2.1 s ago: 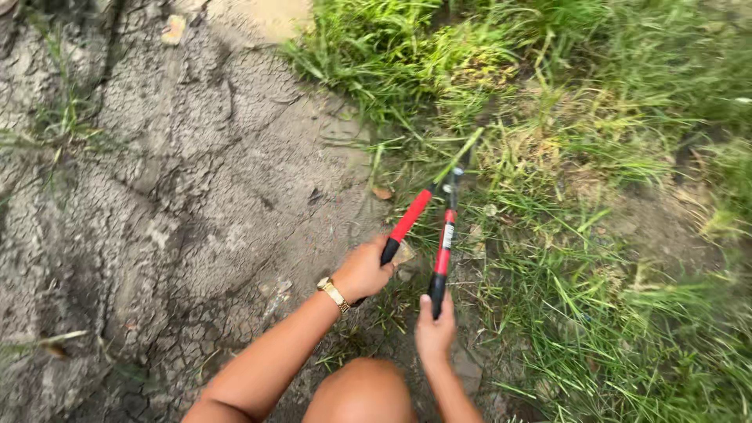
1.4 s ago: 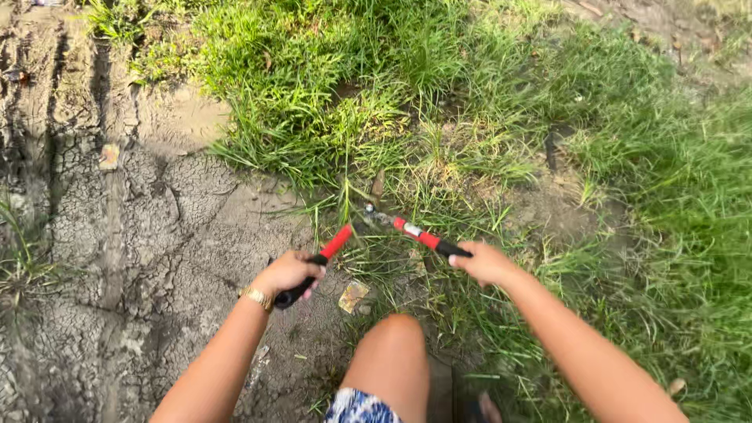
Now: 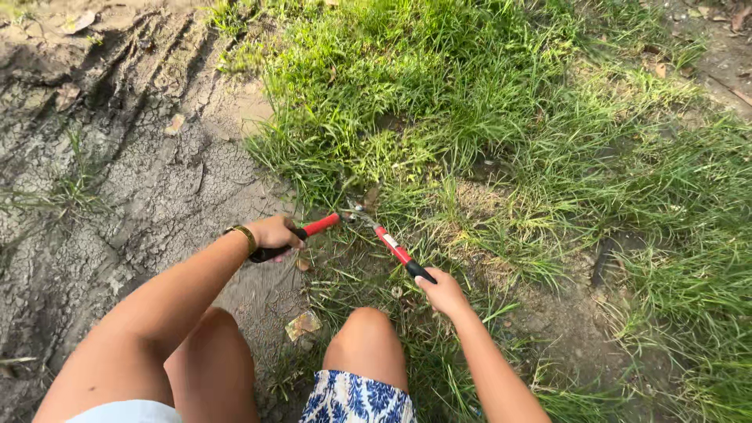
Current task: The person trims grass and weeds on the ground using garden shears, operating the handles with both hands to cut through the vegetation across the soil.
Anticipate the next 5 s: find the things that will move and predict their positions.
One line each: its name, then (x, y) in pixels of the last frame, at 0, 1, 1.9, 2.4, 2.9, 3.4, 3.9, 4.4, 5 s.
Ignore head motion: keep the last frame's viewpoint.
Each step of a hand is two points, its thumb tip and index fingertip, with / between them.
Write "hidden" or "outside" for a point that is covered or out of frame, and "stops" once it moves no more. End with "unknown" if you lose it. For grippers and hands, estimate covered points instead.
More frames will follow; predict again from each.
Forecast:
red-handled garden shears: (355, 215) (344, 164) (427, 288) (449, 262) (448, 274) (485, 327) (493, 298) (496, 293) (520, 251)
left hand: (301, 248)/(297, 247) (323, 218)/(315, 217) (344, 275)/(353, 267) (386, 292)/(388, 283) (408, 337)/(404, 327) (409, 358)/(415, 347) (438, 330)/(436, 321) (439, 333)/(438, 323) (474, 280)/(472, 274)
right hand: (418, 281)/(418, 276) (356, 224)/(370, 219) (472, 405)/(487, 389) (465, 354)/(482, 346) (449, 368)/(468, 357) outside (468, 383)/(488, 384) (465, 380)/(482, 376) (515, 328)/(523, 323)

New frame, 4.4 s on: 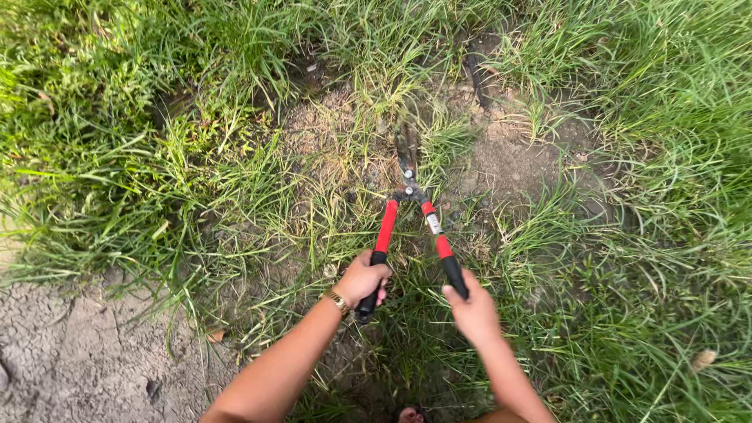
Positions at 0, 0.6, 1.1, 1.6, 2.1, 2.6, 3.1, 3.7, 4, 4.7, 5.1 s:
red-handled garden shears: (409, 190) (397, 132) (387, 163) (387, 173) (472, 314) (487, 284) (483, 203) (501, 199) (491, 182) (304, 146) (277, 86)
left hand: (390, 274)/(383, 265) (381, 196)/(376, 191) (337, 241)/(335, 234) (359, 257)/(354, 249) (358, 335)/(372, 322) (423, 348)/(422, 333) (450, 300)/(444, 281) (412, 249)/(410, 240) (386, 207)/(385, 203) (254, 240)/(253, 232) (260, 167)/(258, 166)
right hand: (445, 290)/(456, 271) (448, 206)/(452, 195) (471, 239)/(474, 219) (430, 269)/(442, 250) outside/(521, 422) outside/(515, 411) (492, 325)/(509, 308) (579, 331)/(584, 310) (564, 316)/(560, 295) (414, 174)/(409, 159) (363, 123)/(366, 118)

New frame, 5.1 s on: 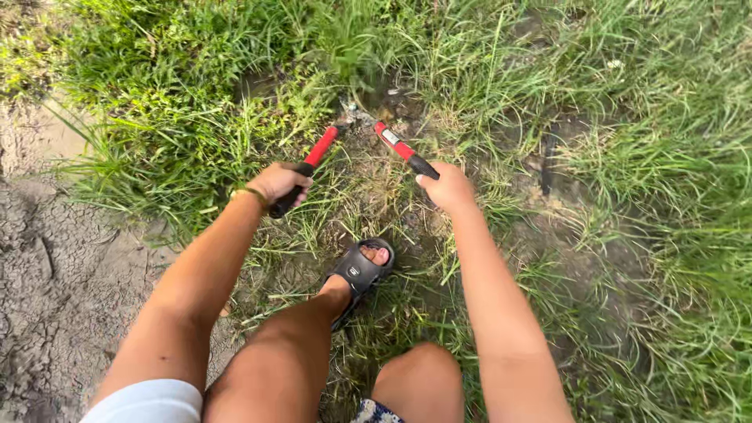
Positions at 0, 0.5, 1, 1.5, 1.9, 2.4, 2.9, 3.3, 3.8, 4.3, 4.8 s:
red-handled garden shears: (354, 118) (350, 123) (384, 115) (380, 172) (353, 115) (364, 88) (367, 99) (310, 112) (285, 62) (338, 66) (418, 161)
left hand: (311, 185)/(310, 181) (327, 187)/(324, 190) (335, 212)/(327, 197) (291, 227)/(294, 220) (289, 161)/(289, 161) (302, 140)/(306, 135) (332, 170)/(328, 164) (254, 187)/(257, 183) (267, 134)/(265, 135) (294, 144)/(293, 136) (325, 174)/(329, 171)
right hand: (420, 181)/(425, 173) (384, 197)/(398, 197) (394, 237)/(408, 224) (422, 284)/(425, 279) (411, 195)/(416, 196) (407, 174)/(415, 172) (365, 185)/(373, 189) (380, 193)/(390, 186) (320, 135)/(332, 138) (344, 172)/(354, 173) (487, 274)/(493, 261)

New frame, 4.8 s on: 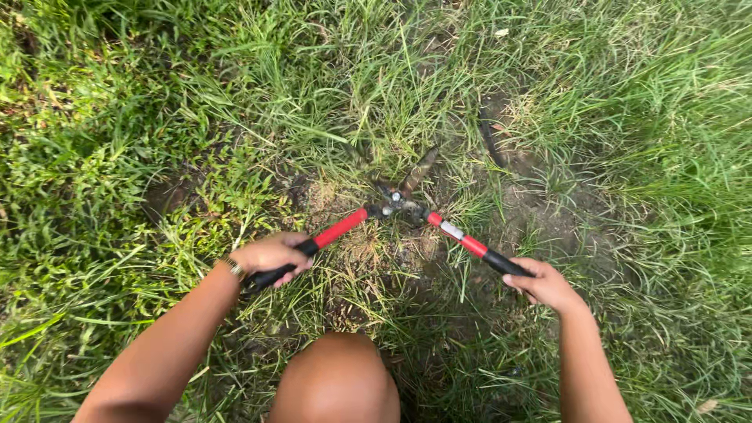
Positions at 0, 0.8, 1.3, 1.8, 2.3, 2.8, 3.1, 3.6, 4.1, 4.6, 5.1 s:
red-handled garden shears: (394, 206) (388, 183) (377, 143) (365, 98) (406, 168) (409, 134) (440, 172) (519, 209) (563, 202) (484, 169) (468, 116)
left hand: (310, 265)/(310, 258) (370, 263)/(364, 254) (320, 199)/(319, 197) (352, 155)/(348, 154) (348, 226)/(346, 221) (393, 193)/(385, 191) (408, 236)/(405, 229) (455, 265)/(448, 258) (465, 271)/(452, 263) (421, 201)/(412, 203) (402, 138)/(399, 138)
right hand: (505, 282)/(500, 264) (402, 283)/(409, 281) (456, 213)/(459, 215) (398, 172)/(404, 181) (465, 271)/(467, 269) (427, 217)/(434, 222) (450, 270)/(451, 273) (556, 305)/(553, 307) (588, 304)/(579, 302) (511, 253)/(510, 249) (532, 197)/(530, 191)

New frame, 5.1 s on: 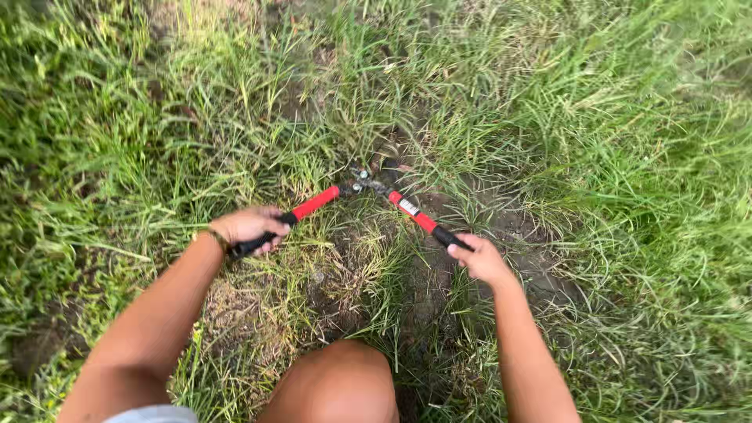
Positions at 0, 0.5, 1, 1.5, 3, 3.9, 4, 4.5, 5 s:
red-handled garden shears: (361, 184) (361, 177) (349, 176) (343, 117) (407, 147) (420, 229) (431, 216) (442, 220) (446, 219)
left hand: (290, 228)/(291, 226) (349, 247)/(342, 237) (303, 249)/(302, 245) (307, 161)/(306, 163) (379, 200)/(375, 201) (350, 271)/(343, 272) (367, 256)/(362, 256) (402, 284)/(395, 285) (374, 260)/(377, 253)
right hand: (451, 251)/(451, 241) (405, 254)/(413, 247) (411, 258)/(417, 251) (404, 180)/(405, 182) (415, 223)/(426, 223) (474, 331)/(480, 320) (475, 311)/(477, 304) (442, 312)/(451, 313) (488, 316)/(495, 307)

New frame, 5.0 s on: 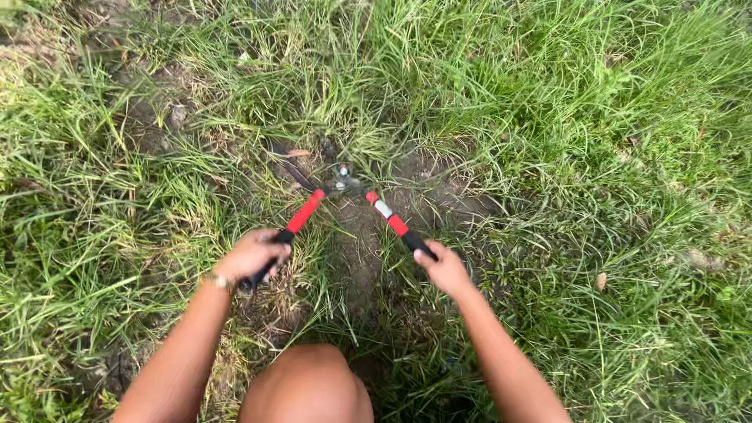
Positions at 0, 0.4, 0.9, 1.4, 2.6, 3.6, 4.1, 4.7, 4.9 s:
red-handled garden shears: (343, 183) (331, 135) (336, 144) (414, 210) (435, 167) (387, 119) (407, 125) (407, 115) (396, 139)
left hand: (286, 251)/(290, 243) (304, 196)/(305, 197) (327, 214)/(319, 217) (338, 259)/(327, 267) (384, 220)/(380, 218) (364, 182)/(359, 176) (347, 167)/(345, 171) (380, 168)/(376, 165) (351, 205)/(347, 195)
right hand: (418, 256)/(424, 245) (402, 193)/(404, 191) (378, 226)/(388, 223) (535, 273)/(527, 262) (488, 235)/(493, 229) (405, 194)/(413, 198) (477, 186)/(483, 191) (417, 186)/(430, 193) (428, 228)/(444, 219)

